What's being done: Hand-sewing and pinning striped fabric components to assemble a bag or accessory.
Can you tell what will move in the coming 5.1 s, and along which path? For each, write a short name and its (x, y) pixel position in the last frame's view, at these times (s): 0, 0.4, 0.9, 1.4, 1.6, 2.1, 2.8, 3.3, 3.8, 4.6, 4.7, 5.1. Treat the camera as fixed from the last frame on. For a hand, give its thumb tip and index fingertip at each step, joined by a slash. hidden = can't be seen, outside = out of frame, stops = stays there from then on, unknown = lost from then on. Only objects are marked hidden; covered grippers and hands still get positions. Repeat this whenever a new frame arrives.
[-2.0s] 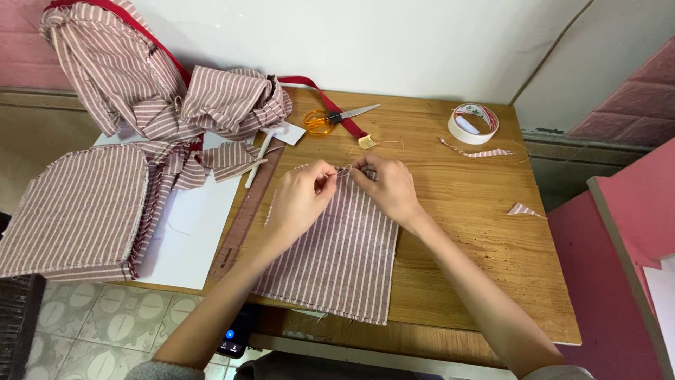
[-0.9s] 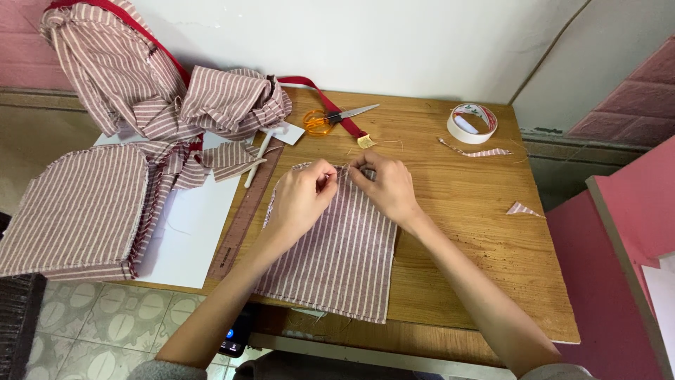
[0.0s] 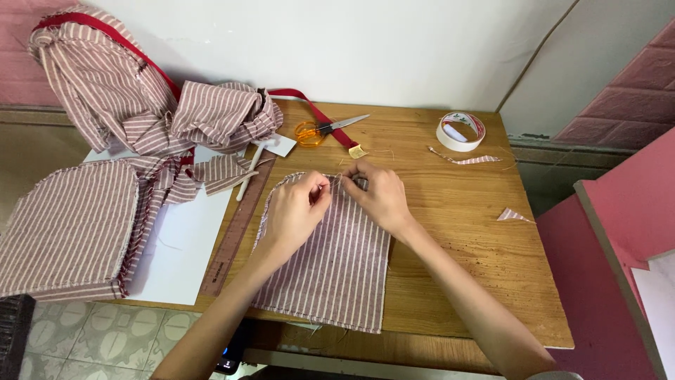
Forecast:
sewing needle with yellow thread: (332, 178) (333, 182) (332, 175) (300, 120) (280, 87) (334, 184) (333, 184) (334, 172) (330, 180) (323, 193) stops
left hand: (326, 194)/(326, 194) (328, 192)/(328, 193) (330, 176)/(330, 181) (289, 101)/(296, 106) (277, 90)/(284, 100) (329, 194)/(332, 193) (327, 193)/(328, 194) (331, 179)/(330, 183) (273, 101)/(286, 109) (325, 200)/(326, 199) stops

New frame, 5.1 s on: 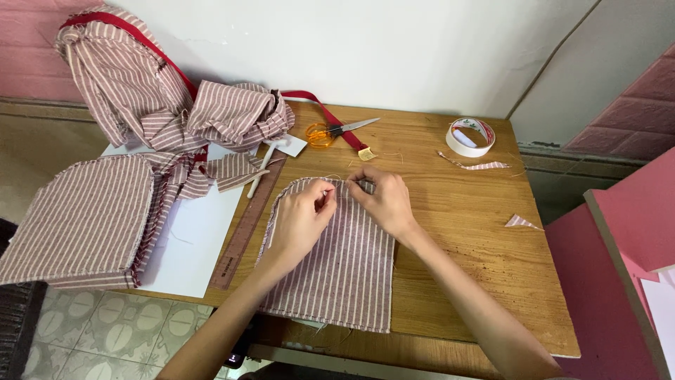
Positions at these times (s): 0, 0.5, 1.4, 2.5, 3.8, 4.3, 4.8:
sewing needle with yellow thread: (331, 191) (331, 191) (326, 133) (334, 189) stops
left hand: (330, 198)/(334, 196) (330, 198)/(333, 196) (318, 138)/(330, 143) (334, 196)/(335, 197) stops

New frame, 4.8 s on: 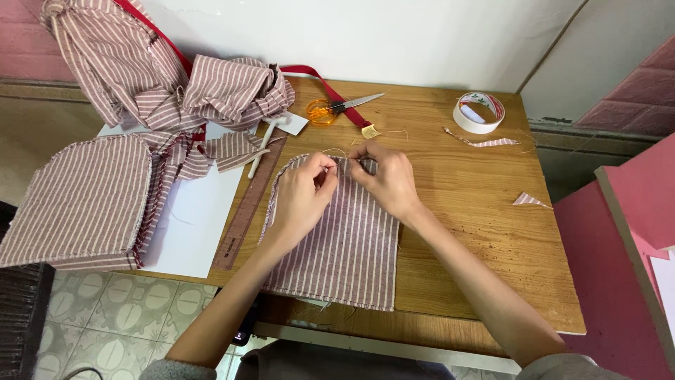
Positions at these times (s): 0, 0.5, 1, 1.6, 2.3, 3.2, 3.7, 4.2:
sewing needle with yellow thread: (333, 168) (334, 168) (338, 165) (333, 153) (334, 132) (319, 156) (329, 160) (320, 119)
left hand: (332, 174)/(334, 173) (333, 175)/(334, 174) (333, 173)/(334, 175) (328, 148)/(323, 151) (333, 139)/(332, 143) (316, 149)/(317, 152) (325, 161)/(327, 157) (312, 121)/(326, 127)

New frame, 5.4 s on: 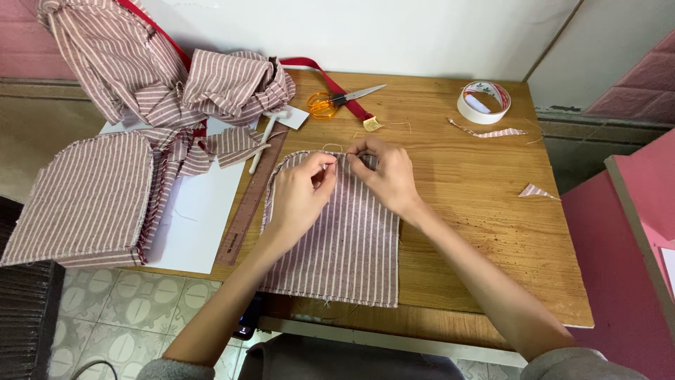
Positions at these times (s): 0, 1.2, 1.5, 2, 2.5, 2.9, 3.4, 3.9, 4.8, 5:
striped fabric panel with rounded top: (332, 229) (326, 230) (325, 233) (329, 230) (328, 229) (326, 234) (331, 244) stops
sewing needle with yellow thread: (333, 164) (340, 151) (334, 151) (324, 153) (334, 140) (284, 65) (368, 143) (412, 114) (408, 105) (404, 108)
orange-handled scissors: (340, 100) (340, 100) (340, 100) (340, 100) (340, 100) (340, 100) (341, 101) (330, 128) (306, 135) (332, 125)
red strap with gold buckle: (332, 84) (332, 84) (332, 84) (332, 84) (332, 84) (332, 84) (332, 84) (332, 84) (328, 109) (326, 99)
left hand: (332, 172)/(337, 167) (335, 148)/(332, 147) (318, 116)/(322, 125) (318, 162)/(327, 148) (330, 148)/(335, 142) (287, 75)/(298, 80) (336, 102)/(334, 95) (306, 122)/(307, 122) (319, 151)/(303, 154) (351, 129)/(336, 121)
right hand: (348, 160)/(347, 154) (347, 168)/(346, 162) (341, 170)/(341, 166) (347, 166)/(349, 161) (346, 166)/(344, 162) (345, 172)/(348, 165) (372, 135)/(359, 149) (404, 117)/(388, 123) (393, 117)/(398, 104) (387, 121)/(390, 113)

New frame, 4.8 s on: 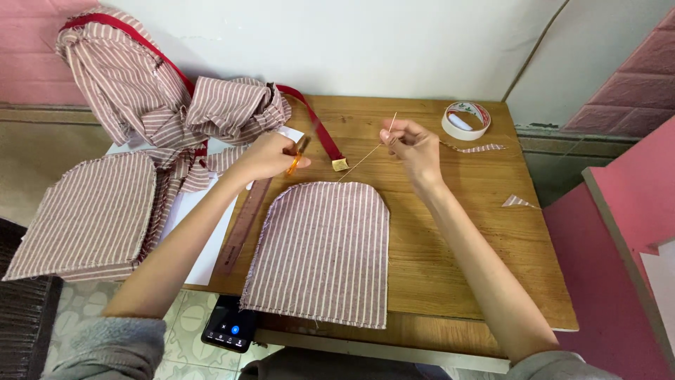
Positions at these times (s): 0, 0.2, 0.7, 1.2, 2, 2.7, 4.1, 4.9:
orange-handled scissors: (299, 151) (323, 141) (308, 160) (313, 185) (304, 143) (304, 143) (299, 158) (298, 197)
red strap with gold buckle: (319, 127) (317, 118) (342, 112) stops
left hand: (311, 166)/(297, 170) (340, 145)/(328, 138) (301, 180)/(279, 183) (301, 201)/(291, 204) (371, 153)/(376, 152) (342, 169)/(354, 167) (286, 180)/(281, 179) (282, 206)/(272, 215)
right hand: (379, 133)/(384, 122) (373, 137)/(377, 130) (390, 122)/(386, 121) (392, 121)/(386, 121) (374, 132)/(368, 130) (366, 159)/(370, 133) (355, 195)/(358, 189) (357, 192)/(355, 185)

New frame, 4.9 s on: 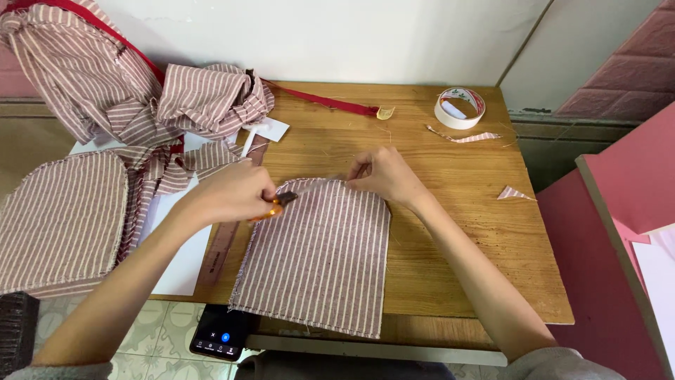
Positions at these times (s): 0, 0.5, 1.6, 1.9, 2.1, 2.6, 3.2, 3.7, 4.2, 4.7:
orange-handled scissors: (286, 198) (247, 139) (233, 150) stops
white thread spool with yellow ends: (454, 110) (450, 107) (365, 148) (348, 156) (353, 156) (377, 141) (385, 141) (459, 105) hidden hidden
left hand: (269, 208)/(258, 219) (257, 160)/(243, 160) (344, 137)/(356, 148) (354, 151)/(347, 149) (351, 150)/(349, 151) (342, 137)/(348, 145) (362, 136)/(365, 138) (443, 87)/(446, 90) (443, 78)/(447, 78) (365, 160)/(363, 161)
right hand: (349, 188)/(346, 181) (442, 129)/(456, 114) (381, 139)/(356, 139) (365, 152)/(351, 147) (354, 160)/(352, 155) (372, 155)/(382, 144) (385, 144)/(391, 131) (456, 109)/(458, 103) (451, 82)/(447, 86) (421, 84)/(417, 81)

